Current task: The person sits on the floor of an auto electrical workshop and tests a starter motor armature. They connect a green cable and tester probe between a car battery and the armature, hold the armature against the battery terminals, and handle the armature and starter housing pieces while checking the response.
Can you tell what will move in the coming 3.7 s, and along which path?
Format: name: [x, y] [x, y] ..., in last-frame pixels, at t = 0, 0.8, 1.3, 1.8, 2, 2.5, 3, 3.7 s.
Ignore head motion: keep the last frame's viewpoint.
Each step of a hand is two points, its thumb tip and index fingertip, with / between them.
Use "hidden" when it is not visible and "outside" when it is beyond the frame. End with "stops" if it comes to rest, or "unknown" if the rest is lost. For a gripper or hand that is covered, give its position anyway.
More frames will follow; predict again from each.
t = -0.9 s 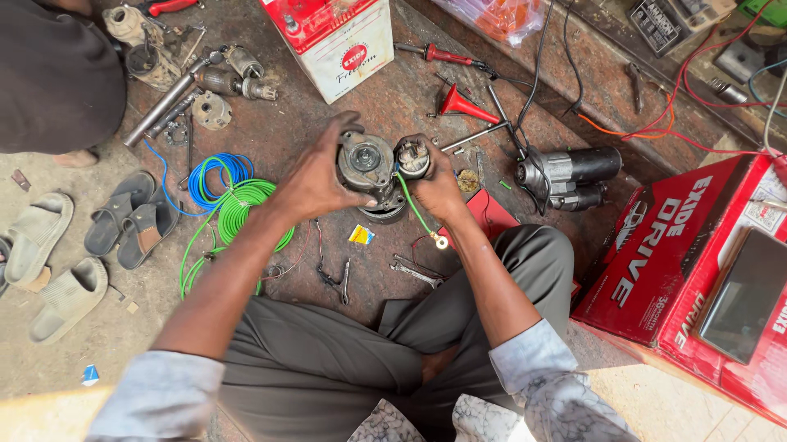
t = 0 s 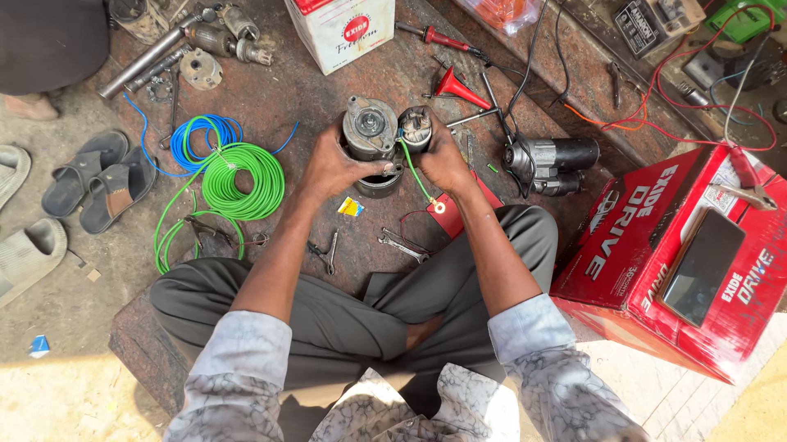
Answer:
starter motor with solenoid and green lead: [379, 138] [378, 152] [383, 155] [376, 142] [376, 144] [391, 150] [398, 160] [395, 151]
left hand: [388, 166]/[368, 117] [377, 212]/[360, 186] [420, 193]/[376, 183] [353, 175]/[355, 140] [350, 173]/[351, 137] [377, 185]/[366, 140] [379, 189]/[374, 147] [374, 175]/[376, 135]
right hand: [400, 159]/[402, 122] [399, 208]/[422, 159] [427, 175]/[426, 132] [423, 186]/[432, 137] [399, 185]/[406, 117] [375, 175]/[402, 126] [390, 186]/[412, 131] [426, 182]/[382, 116]

